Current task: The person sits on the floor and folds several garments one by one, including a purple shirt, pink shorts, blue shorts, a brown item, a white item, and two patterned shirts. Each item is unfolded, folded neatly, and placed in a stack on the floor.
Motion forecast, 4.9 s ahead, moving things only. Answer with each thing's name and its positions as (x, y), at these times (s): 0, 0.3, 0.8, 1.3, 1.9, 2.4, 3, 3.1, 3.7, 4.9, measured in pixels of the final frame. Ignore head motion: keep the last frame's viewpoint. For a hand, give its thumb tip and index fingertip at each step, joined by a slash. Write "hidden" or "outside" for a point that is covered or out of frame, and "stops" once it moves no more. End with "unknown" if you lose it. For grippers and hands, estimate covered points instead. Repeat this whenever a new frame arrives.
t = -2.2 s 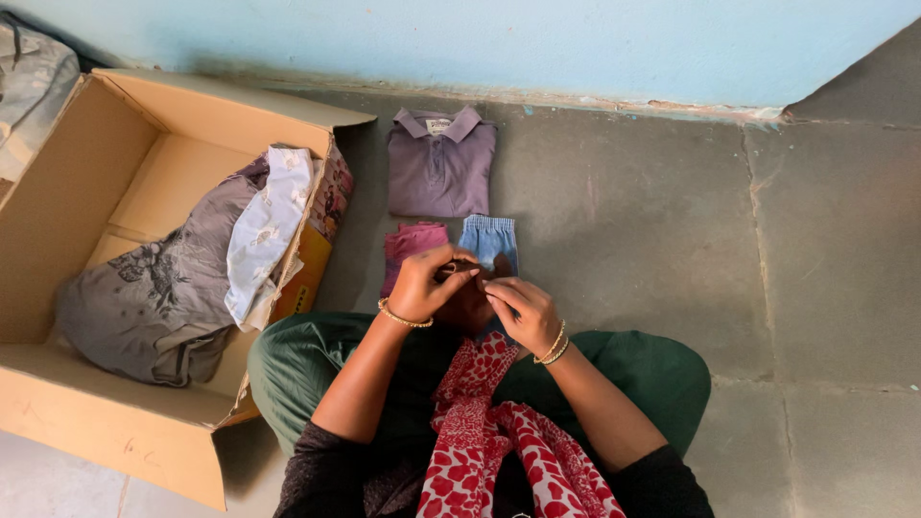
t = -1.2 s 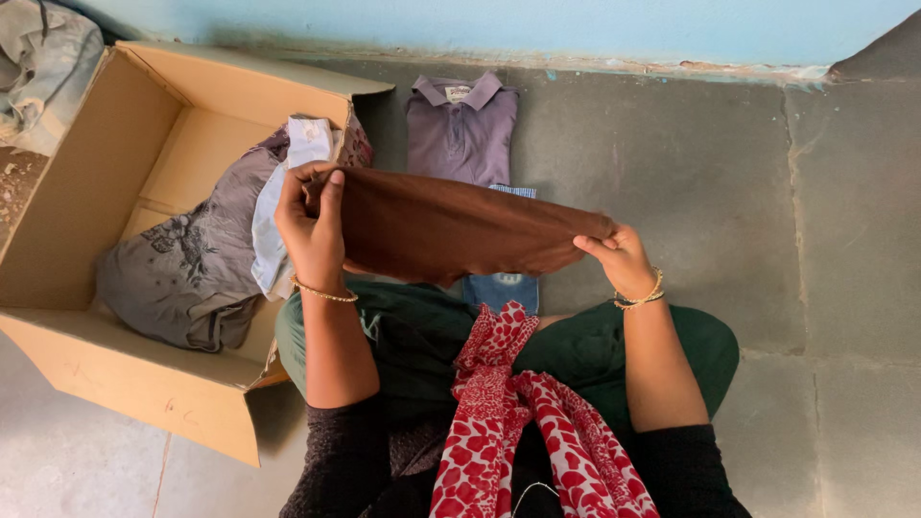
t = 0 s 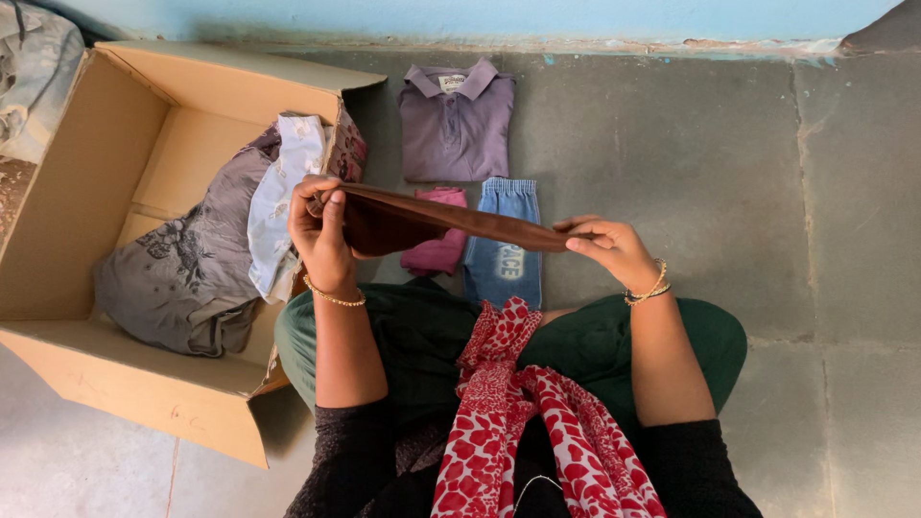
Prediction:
brown shorts: (432, 220) (445, 220) (464, 169) (442, 180) (438, 203) (439, 200) (456, 209) (464, 220) (436, 220) (476, 207)
left hand: (343, 193)/(337, 188) (370, 177)/(365, 168) (439, 108)/(439, 94) (438, 114)/(440, 98) (452, 135)/(463, 109) (439, 133)/(450, 113) (452, 165)/(471, 136) (458, 190)/(479, 162) (433, 175)/(437, 152) (397, 173)/(394, 162)
right hand: (572, 244)/(567, 238) (564, 248)/(560, 233) (534, 248)/(541, 230) (506, 275)/(515, 270) (493, 271)/(501, 259) (477, 303)/(478, 280) (481, 282)/(492, 278) (484, 273)/(491, 263) (508, 255)/(507, 247) (602, 224)/(605, 208)

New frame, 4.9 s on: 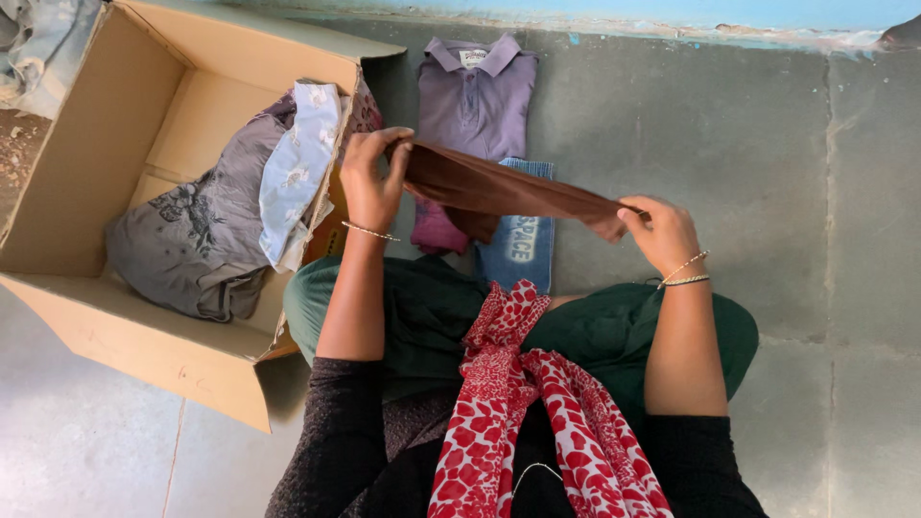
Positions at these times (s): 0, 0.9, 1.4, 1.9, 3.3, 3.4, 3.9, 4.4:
brown shorts: (489, 187) (520, 230) (481, 244) (475, 253) (537, 150) (545, 165) (532, 198) (503, 192)
left hand: (409, 149)/(407, 137) (508, 218)/(546, 196) (474, 162)/(543, 162) (431, 202)/(492, 223) (432, 172)/(440, 163) (441, 197)/(451, 190) (454, 214)/(448, 199) (449, 195)/(439, 181)
right hand: (619, 211)/(622, 194) (521, 249)/(534, 226) (473, 302)/(494, 294) (488, 275)/(491, 260) (669, 180)/(671, 172) (663, 208)/(658, 196) (610, 218)/(635, 212) (542, 185)/(553, 176)

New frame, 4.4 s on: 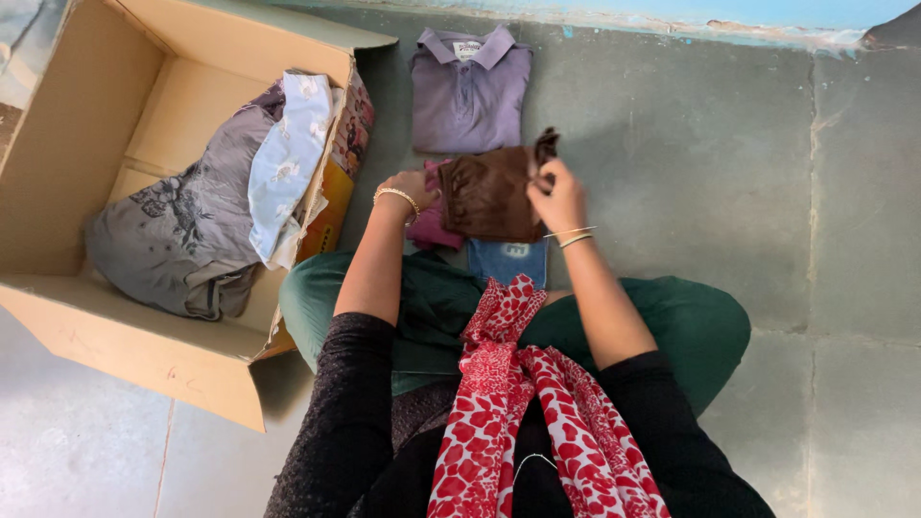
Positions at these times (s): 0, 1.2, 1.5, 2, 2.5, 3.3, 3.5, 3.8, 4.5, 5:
brown shorts: (494, 191) (604, 165) (579, 138) (590, 87) (591, 108) stops
light blue printed pants: (289, 164) (289, 164) (289, 164) (289, 164) (289, 164) (285, 151) (251, 148) (435, 187) (505, 179) (552, 189)
left hand: (439, 194)/(429, 179) (436, 186)/(435, 165) (434, 189)/(432, 166) (431, 187)/(429, 168) (314, 167)/(308, 148) (240, 193)/(228, 189) (219, 144)/(220, 124) (466, 200)/(470, 186) (374, 150)/(370, 143) (400, 161)/(402, 156)
right hand: (533, 186)/(545, 177) (615, 164)/(611, 146) (606, 131)/(602, 112) (627, 102)/(655, 74) (598, 221)/(627, 196) (559, 246)/(590, 201) (547, 205)/(572, 165) (504, 247)/(517, 175) (633, 186)/(636, 174) (708, 156)/(697, 169)

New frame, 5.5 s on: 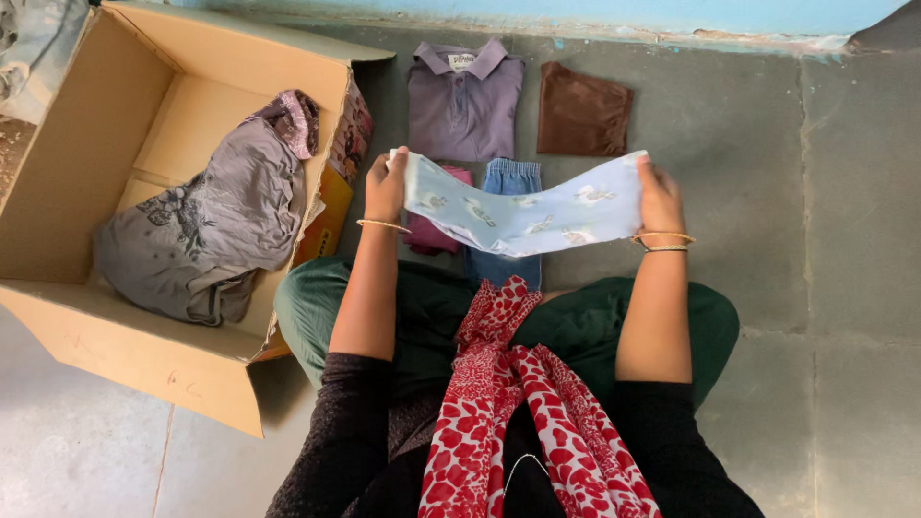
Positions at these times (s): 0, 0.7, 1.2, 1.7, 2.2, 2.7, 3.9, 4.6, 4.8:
light blue printed pants: (524, 216) (552, 203) (580, 225) (578, 216) (589, 221) stops
purple patterned leggings: (296, 122) (296, 122) (296, 122) (296, 122) (296, 122) (296, 122) (271, 105) (536, 126) (716, 138)
left hand: (405, 153)/(410, 162) (544, 249)/(550, 219) (468, 212)/(474, 184) (465, 213)/(466, 185) (293, 184)/(286, 166) (294, 183)/(293, 164) (287, 118)/(269, 126) (478, 55)/outside (653, 87)/(683, 42)
right hand: (643, 162)/(633, 179) (565, 197)/(573, 191) (600, 189)/(590, 161) (581, 270)/(562, 202) (577, 250)/(558, 206) (561, 269)/(559, 209) (555, 277)/(554, 206) (481, 245)/(495, 198) (456, 261)/(458, 212)

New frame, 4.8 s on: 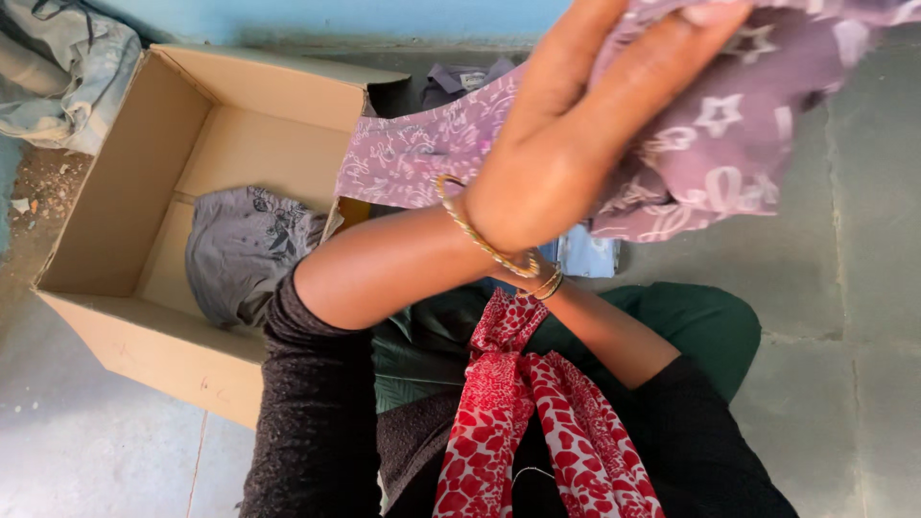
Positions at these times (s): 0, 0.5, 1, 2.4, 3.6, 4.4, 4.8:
purple patterned leggings: (676, 137) (635, 115) (565, 191) (536, 219) (488, 220) (505, 220) (592, 184)
left hand: (623, 94)/(647, 50) (539, 7)/outside (419, 154)/(423, 123) (371, 199)/(371, 181) (320, 161)/(329, 156) (367, 169)/(373, 145) (411, 153)/(415, 112)
right hand: (467, 271)/(469, 224) (637, 155)/(649, 151) (757, 188)/(762, 182) (741, 196)/(731, 206) (750, 199)/(755, 212) (720, 191)/(724, 182) (899, 138)/(906, 129)

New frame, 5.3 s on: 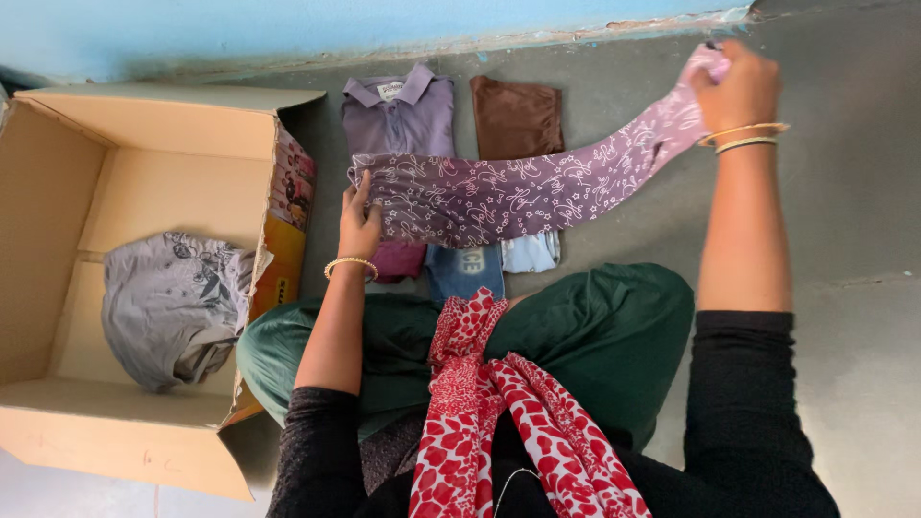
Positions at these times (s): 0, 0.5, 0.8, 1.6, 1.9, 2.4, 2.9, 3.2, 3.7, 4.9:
purple patterned leggings: (525, 194) (492, 201) (501, 204) (494, 198) (505, 203) (521, 189) (632, 151) (619, 91) (597, 116) (597, 116)
grey printed shirt: (176, 305) (176, 305) (176, 305) (176, 305) (176, 305) (176, 305) (176, 305) (176, 305) (176, 305) (66, 180)
left hand: (377, 206)/(368, 172) (403, 218)/(394, 178) (430, 233)/(404, 179) (425, 229)/(391, 175) (421, 225)/(389, 174) (412, 219)/(378, 171) (413, 222)/(381, 172) (416, 225)/(384, 173) (218, 207)/(187, 178) (36, 244)/outside
right hand: (698, 78)/(715, 53) (398, 210)/(401, 185) (412, 206)/(422, 197) (530, 177)/(525, 179) (542, 189)/(556, 192) (553, 159)/(566, 136) (664, 106)/(722, 69) (641, 147)/(698, 127) (568, 198)/(588, 163) (540, 192)/(548, 168)

